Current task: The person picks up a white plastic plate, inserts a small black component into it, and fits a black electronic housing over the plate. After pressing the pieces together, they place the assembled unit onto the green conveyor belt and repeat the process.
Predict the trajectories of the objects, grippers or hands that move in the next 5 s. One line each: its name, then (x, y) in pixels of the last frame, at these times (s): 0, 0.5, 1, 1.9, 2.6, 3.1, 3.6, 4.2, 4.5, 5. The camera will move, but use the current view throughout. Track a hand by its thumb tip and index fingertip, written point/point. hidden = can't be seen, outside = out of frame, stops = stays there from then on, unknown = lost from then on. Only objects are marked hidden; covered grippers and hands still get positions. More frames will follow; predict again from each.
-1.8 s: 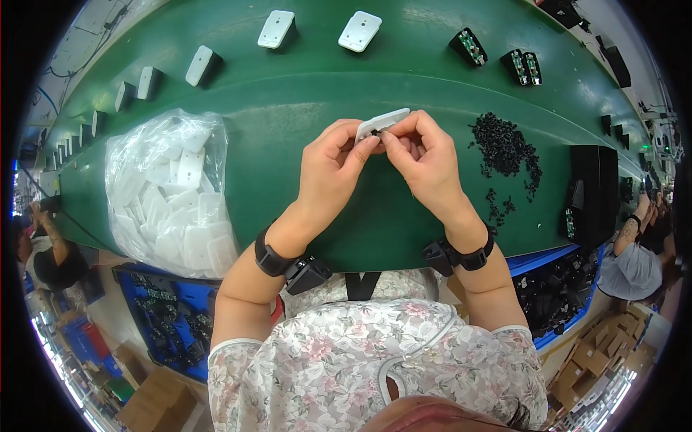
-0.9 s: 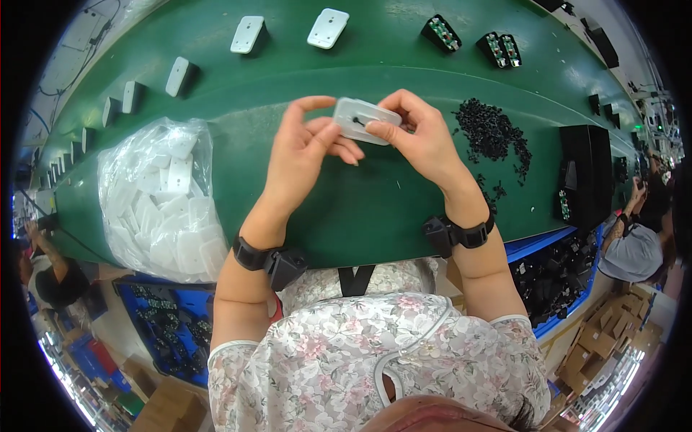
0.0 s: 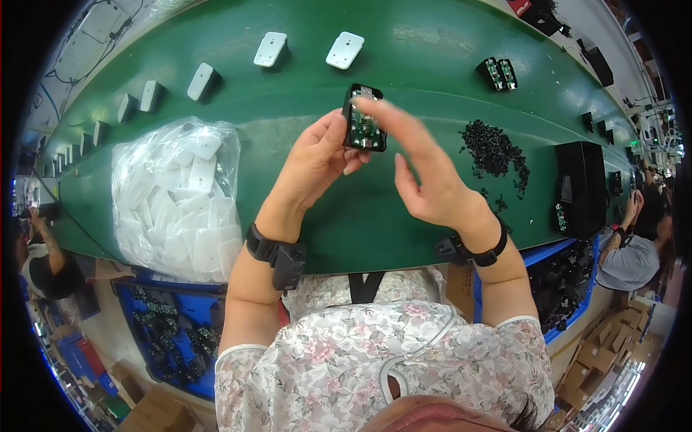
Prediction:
white plastic plate: (353, 133) (339, 130) (339, 130) (339, 130) (344, 138) (354, 143) hidden hidden hidden (383, 143)
black electronic housing: (364, 119) (383, 137) (380, 135) (389, 143) (423, 116) (368, 128) (353, 138) (354, 137) (361, 135) (387, 135)
left hand: (335, 110)/(367, 116) (365, 144)/(374, 116) (377, 157)/(372, 109) (390, 178)/(389, 125) (359, 155)/(328, 126) (332, 151)/(345, 111) (315, 157)/(344, 127) (315, 165)/(337, 132) (338, 155)/(339, 119) (378, 145)/(367, 121)
right hand: (383, 162)/(361, 127) (387, 142)/(395, 120) (388, 144)/(395, 133) (401, 146)/(408, 122) (413, 123)/(426, 100) (393, 136)/(379, 111) (376, 140)/(356, 121) (371, 145)/(348, 126) (366, 131)/(348, 110) (390, 141)/(383, 111)

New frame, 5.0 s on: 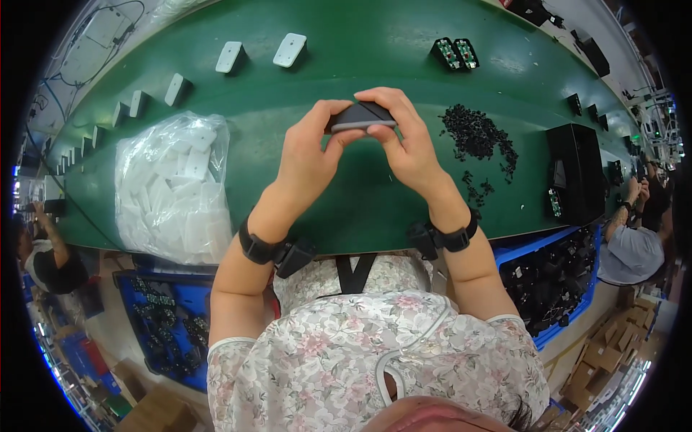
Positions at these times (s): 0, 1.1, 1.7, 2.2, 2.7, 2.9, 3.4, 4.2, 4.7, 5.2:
white plastic plate: (362, 125) (363, 46) (368, 50) (387, 101) (377, 129) (376, 132) (371, 147) (374, 143) stops
black electronic housing: (361, 114) (368, 56) (378, 69) (391, 86) (376, 114) (370, 116) (377, 130) (401, 104) stops
left hand: (359, 128)/(348, 106) (359, 44)/(340, 64) (368, 57)/(351, 43) (383, 106)/(370, 87) (371, 130)/(366, 112) (376, 131)/(371, 117) (361, 151)/(365, 104) (362, 157)/(366, 119) (365, 134)/(358, 127) (369, 130)/(369, 140)
right hand: (368, 122)/(362, 95) (451, 119)/(460, 118) (446, 122)/(454, 115) (414, 95)/(411, 74) (392, 117)/(381, 101) (395, 110)/(383, 103) (376, 132)/(370, 105) (390, 137)/(392, 131) (386, 135)/(388, 131) (382, 134)/(385, 131)

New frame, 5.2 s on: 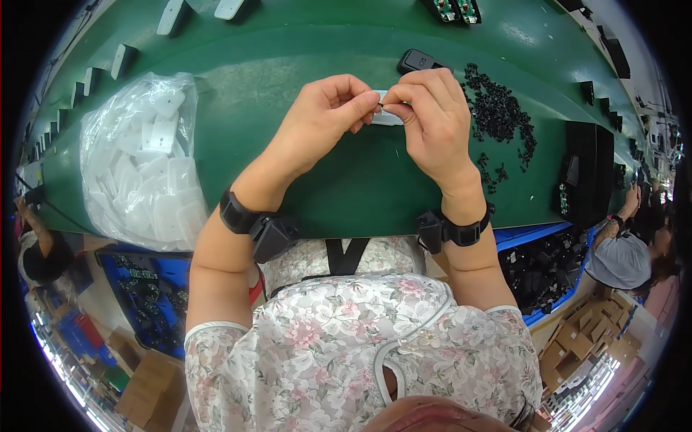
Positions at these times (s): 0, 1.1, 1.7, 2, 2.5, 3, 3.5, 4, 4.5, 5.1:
white plastic plate: (386, 112) (385, 106) (386, 104) (388, 106) (387, 106) (387, 108) (385, 108) (388, 109) (396, 112) (369, 107)
small black component: (381, 105) (390, 103) (393, 104) (394, 106) (394, 104) (392, 105) (392, 107) (392, 109) (401, 111) (376, 107)
black electronic housing: (442, 10) (442, 10) (442, 10) (442, 10) (442, 10) (442, 10) (442, 10) (442, 10) outside (404, 50)
left hand: (377, 94)/(375, 105) (369, 112)/(370, 88) (369, 109)/(370, 87) (370, 111)/(371, 90) (370, 111)/(370, 90) (371, 113)/(370, 91) (370, 113)/(370, 92) (370, 115)/(371, 94) (377, 118)/(379, 97) (345, 100)/(347, 74)
right hand: (392, 100)/(398, 97) (399, 103)/(405, 100) (406, 103)/(407, 100) (418, 101)/(419, 94) (403, 104)/(402, 99) (404, 109)/(401, 101) (402, 110)/(393, 103) (423, 70)/(412, 58) outside (401, 62)/(392, 33)

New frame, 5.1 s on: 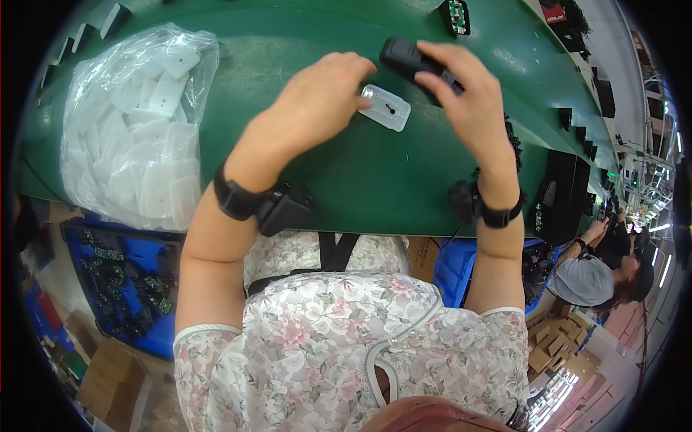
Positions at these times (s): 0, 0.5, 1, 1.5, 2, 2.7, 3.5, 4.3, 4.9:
white plastic plate: (384, 108) (393, 103) (401, 99) (408, 96) (426, 90) (426, 90) outside outside outside
black electronic housing: (411, 60) (384, 107) (391, 109) (402, 79) (407, 75) (417, 68) outside outside outside
white plastic plate: hidden hidden hidden hidden hidden hidden hidden (176, 66) (289, 78)
left hand: (361, 96)/(369, 72) (330, 101)/(369, 84) (345, 121)/(377, 92) (371, 80)/(380, 51) (398, 74)/(381, 78) (391, 77)/(375, 73) outside (295, 81)/(278, 76) (175, 59)/(176, 56)
right hand: (424, 72)/(423, 44) (393, 121)/(391, 90) (395, 124)/(392, 94) (412, 70)/(404, 51) (428, 63)/(400, 58) (407, 87)/(402, 61) (476, 107)/(489, 102) (498, 100)/(500, 103) (479, 68)/(477, 66)

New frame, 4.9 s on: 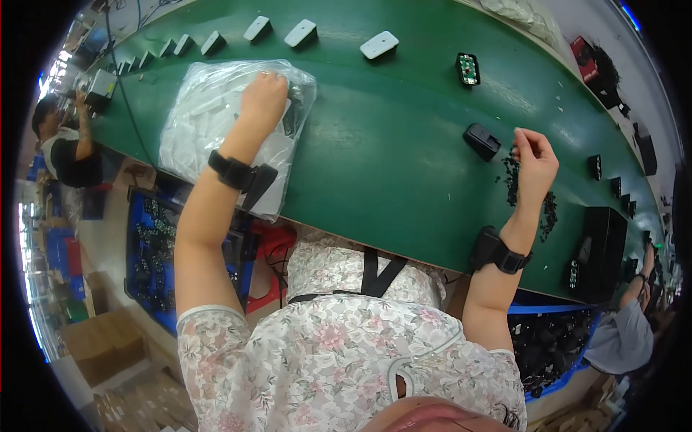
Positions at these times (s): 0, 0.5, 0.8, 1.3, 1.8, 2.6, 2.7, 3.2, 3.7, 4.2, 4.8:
black electronic housing: (468, 69) (468, 69) (468, 69) (468, 69) (468, 69) (468, 69) (468, 69) (466, 54) (469, 90) (462, 118) (421, 113)
white plastic plate: (367, 122) (442, 157) (446, 163) (456, 158) (458, 138) (459, 151) (457, 149) (409, 126) (417, 119) (415, 112) (411, 125)
small black component: (515, 132) (459, 137) (453, 142) (450, 147) (448, 144) (422, 128) (419, 126) (405, 118) (411, 114) (416, 110) hidden
left hand: (276, 91)/(277, 88) (436, 142)/(450, 127) (437, 148)/(451, 139) (435, 151)/(450, 137) (441, 152)/(443, 146) (442, 151)/(442, 149) (439, 147)/(438, 147) (396, 99)/(400, 96) (420, 139)/(409, 106) (397, 114)/(411, 86) (379, 114)/(410, 94)
right hand: (519, 131)/(518, 130) (469, 138)/(474, 121) (458, 146)/(464, 136) (459, 155)/(464, 153) (458, 149)/(464, 149) (455, 156)/(468, 147) (454, 152)/(469, 147) (462, 38)/(482, 30) (467, 89)/(480, 57) (468, 129)/(474, 104) (436, 119)/(429, 94)

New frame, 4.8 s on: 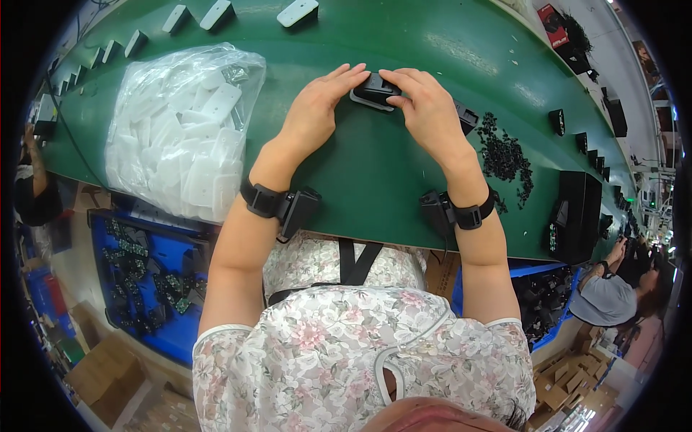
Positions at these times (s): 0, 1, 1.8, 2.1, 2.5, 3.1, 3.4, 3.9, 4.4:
black electronic housing: (378, 90) (403, 64) (380, 28) (375, 22) (380, 19) stops
white plastic plate: (370, 103) (398, 81) (371, 13) (367, 14) (379, 6) stops
white plastic plate: (222, 103) (222, 103) (222, 103) (222, 103) (222, 103) (244, 60) (256, 40) (412, 117) (411, 121)
small black component: hidden hidden hidden hidden hidden (486, 96) (450, 85) (433, 97) (414, 111)
left hand: (334, 96)/(365, 73) (382, 85)/(376, 77) (363, 10)/(357, 21) (359, 16)/(343, 25) (347, 101)/(337, 93) (217, 96)/(209, 89) (241, 51)/(244, 34) (401, 112)/(414, 102) (410, 127)/(409, 110)
right hand: (394, 96)/(385, 71) (404, 80)/(400, 59) (480, 123)/(491, 120) (483, 126)/(488, 125) (503, 120)/(507, 121) (492, 97)/(489, 92) (461, 87)/(461, 75) (425, 112)/(430, 93) (426, 120)/(430, 119)

